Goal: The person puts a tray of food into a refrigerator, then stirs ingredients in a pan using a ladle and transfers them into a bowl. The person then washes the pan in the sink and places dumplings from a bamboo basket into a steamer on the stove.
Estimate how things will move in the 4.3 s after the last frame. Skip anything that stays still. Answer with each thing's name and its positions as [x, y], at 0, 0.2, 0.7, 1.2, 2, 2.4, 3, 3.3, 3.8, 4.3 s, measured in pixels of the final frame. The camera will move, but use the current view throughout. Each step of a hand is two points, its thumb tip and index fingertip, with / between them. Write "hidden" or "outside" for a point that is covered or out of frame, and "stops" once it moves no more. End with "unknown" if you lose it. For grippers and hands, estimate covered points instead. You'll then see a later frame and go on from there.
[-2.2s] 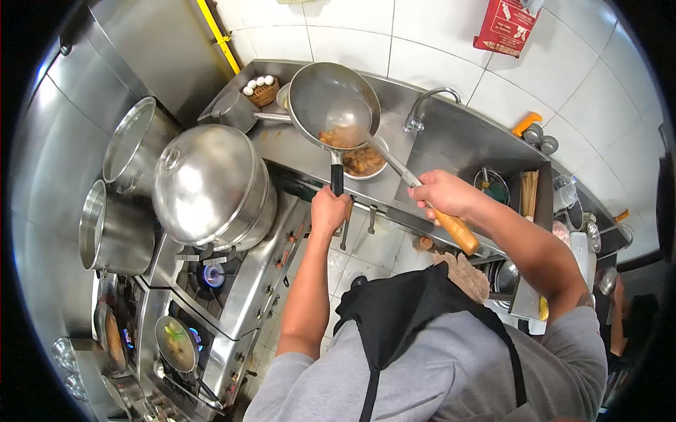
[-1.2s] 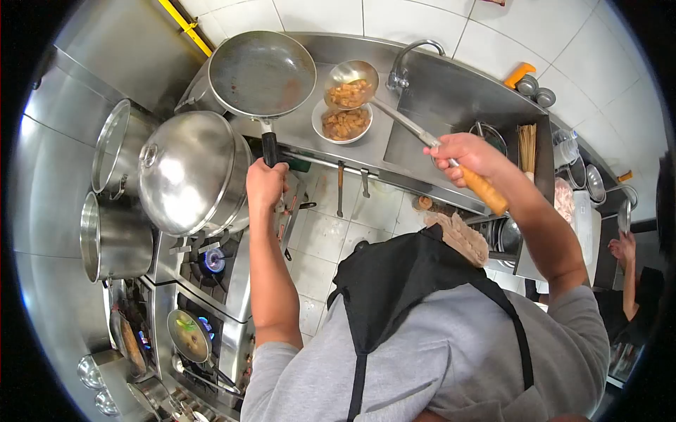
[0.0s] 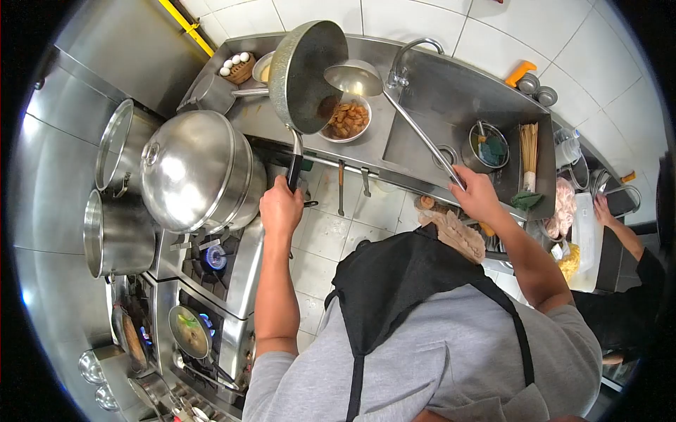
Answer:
gray frying pan with black handle: [308, 77] [320, 78] [276, 80] [240, 79] [227, 77] [225, 79] [392, 134] [444, 129] [423, 140] [428, 133]
metal ladle with wooden handle: [412, 124] [415, 134] [417, 126] [402, 124] [403, 118] [403, 132] [476, 144] [528, 169] [480, 153] [467, 130]
left hand: [297, 190]/[286, 190] [294, 191]/[284, 188] [277, 185]/[272, 188] [264, 188]/[260, 195] [256, 187]/[253, 190] [251, 193]/[249, 195] [347, 256]/[339, 252] [426, 206]/[417, 211] [420, 175]/[409, 181] [440, 68]/[444, 73]
right hand: [453, 187]/[455, 169] [453, 193]/[455, 175] [465, 174]/[460, 156] [445, 164]/[442, 153] [443, 179]/[445, 162] [444, 185]/[445, 168] [497, 182]/[498, 169] [527, 221]/[531, 214] [484, 158]/[486, 164] [481, 157]/[479, 157]

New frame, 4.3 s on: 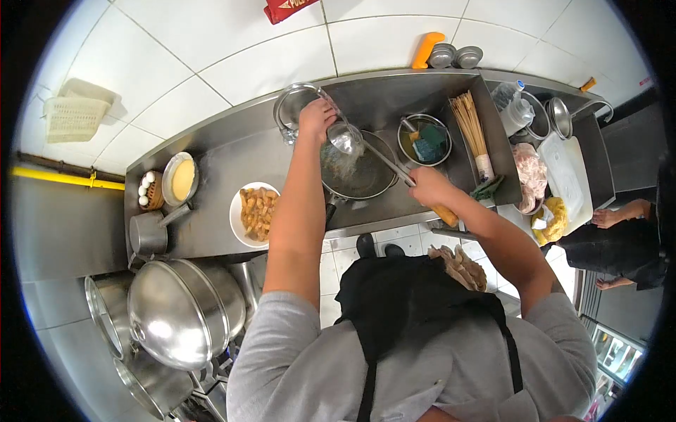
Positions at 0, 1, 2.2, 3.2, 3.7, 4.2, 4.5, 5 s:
metal ladle with wooden handle: [389, 164] [444, 170] hidden hidden hidden hidden hidden hidden
white bowl: [256, 214] [256, 214] [256, 214] [256, 214] [256, 214] [256, 214] [259, 220] [272, 212]
left hand: [327, 102]/[334, 103] [363, 232]/[359, 226] [255, 332]/[250, 325] [189, 361]/[182, 358] [186, 365]/[181, 359] [241, 282]/[244, 273] [253, 244]/[260, 237] [284, 229]/[295, 222]
right hand: [416, 190]/[415, 187] [477, 222]/[475, 205] unknown

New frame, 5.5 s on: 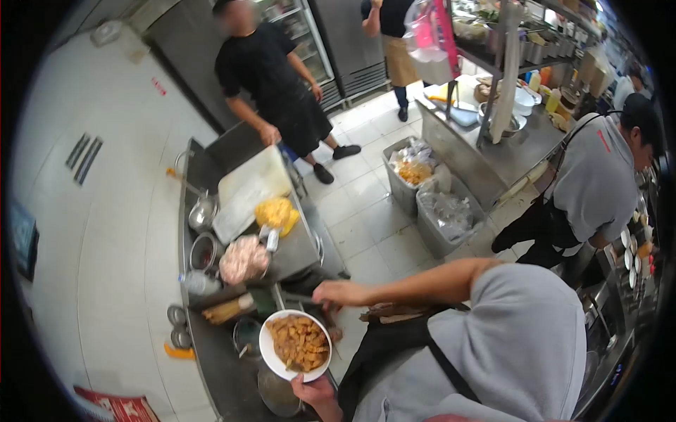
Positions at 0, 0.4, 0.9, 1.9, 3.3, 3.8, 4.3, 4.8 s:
white bowl: [295, 345] [357, 166] [412, 89] hidden hidden hidden hidden hidden
green scouring pad: hidden hidden hidden hidden [247, 341] [293, 394] [268, 374] hidden
left hand: [299, 376]/[293, 357] [345, 181]/[345, 175] [401, 93]/[404, 93] [480, 156]/[482, 160] outside [309, 415]/outside stops
right hand: [317, 292]/[315, 299] [466, 192]/[460, 200] [494, 235]/[488, 242] [392, 324]/[389, 326] [243, 335]/[240, 331] [301, 394]/[303, 393] [278, 367]/[278, 364] [294, 405]/[292, 407]

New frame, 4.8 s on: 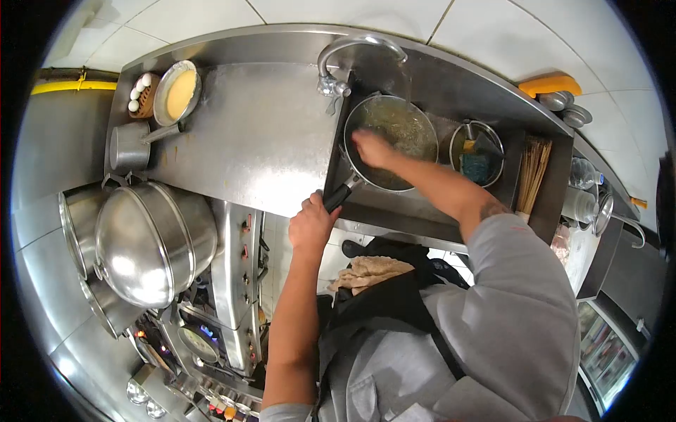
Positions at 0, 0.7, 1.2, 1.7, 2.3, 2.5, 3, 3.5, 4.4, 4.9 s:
gray frying pan with black handle: [391, 142] [390, 143] [391, 144] [400, 147] [395, 170] [384, 163] [387, 147] [386, 144] stops
green scouring pad: hidden hidden hidden hidden [419, 178] [401, 154] hidden hidden hidden hidden
left hand: [339, 210]/[316, 199] [337, 210]/[316, 202] [337, 208]/[315, 203] [364, 216]/[344, 219] [329, 259]/[320, 250] [334, 242]/[319, 227] [340, 210]/[315, 204] [341, 208]/[317, 205] [341, 205]/[316, 202] [340, 206]/[314, 199]
right hand: [359, 147]/[355, 138] [364, 135]/[359, 128] [360, 157]/[354, 149] [401, 114]/[402, 111] [423, 179]/[424, 172] [407, 162]/[404, 155] [401, 129]/[400, 124] [382, 120]/[379, 115] [356, 154]/[352, 146] [362, 166]/[353, 159]

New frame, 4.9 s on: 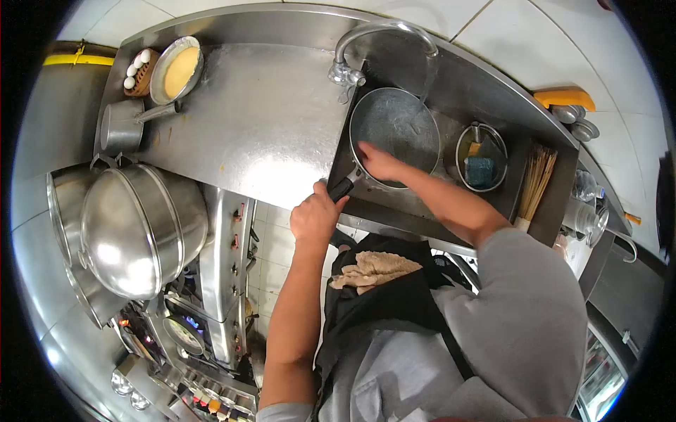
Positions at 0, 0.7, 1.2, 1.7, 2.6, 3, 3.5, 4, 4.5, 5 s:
gray frying pan with black handle: [395, 137] [410, 147] [410, 147] [410, 166] [253, 338] [253, 360] [172, 317] [168, 290] stops
green scouring pad: hidden [394, 105] [485, 177] hidden hidden hidden hidden hidden hidden hidden
left hand: [344, 200]/[317, 191] [382, 160]/[359, 153] [422, 103]/[399, 102] [385, 224]/[378, 222] [295, 381]/[291, 378] [308, 381]/[306, 381] [214, 331]/[216, 332] [203, 315]/[205, 311] [383, 380]/[388, 378] [402, 336]/[407, 332]
right hand: [366, 160]/[357, 152] [397, 105]/[399, 99] [494, 159]/[497, 149] [409, 121]/[404, 114] [343, 61]/[353, 63] [359, 51]/[353, 56] [243, 188]/[243, 181] [255, 310]/[252, 300] [238, 269]/[241, 268] [272, 294]/[272, 289]

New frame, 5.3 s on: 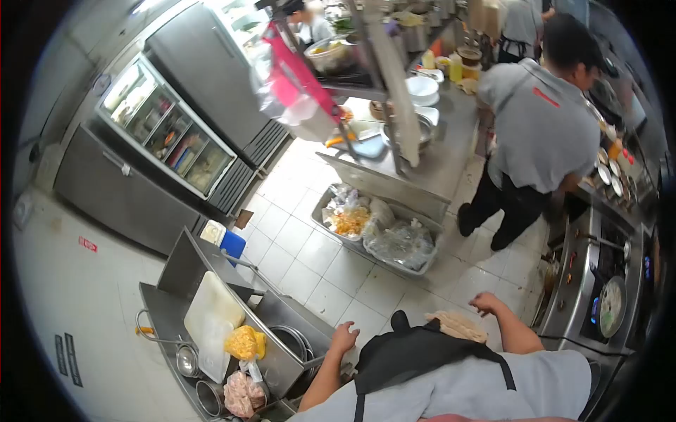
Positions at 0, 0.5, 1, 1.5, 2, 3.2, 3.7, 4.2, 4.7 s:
bamboo basket of dumplings: [380, 110] [380, 110] [380, 110] [380, 110] [380, 110] [380, 110] [385, 106] [313, 85] [261, 178]
left hand: [358, 330]/[352, 322] [306, 256]/[305, 251] [251, 202]/[256, 202] [156, 121]/[159, 110] [154, 103]/[157, 93] [243, 21]/[248, 16] [388, 102]/[390, 104] [325, 80]/[330, 77] [276, 168]/[281, 166]
right hand: [470, 304]/[472, 306] [343, 260]/[346, 270] [274, 198]/[277, 199] [215, 131]/[215, 127] [169, 92]/[166, 85] [236, 40]/[236, 33] [217, 155]/[218, 156] [231, 198]/[229, 197] [249, 199]/[259, 206]

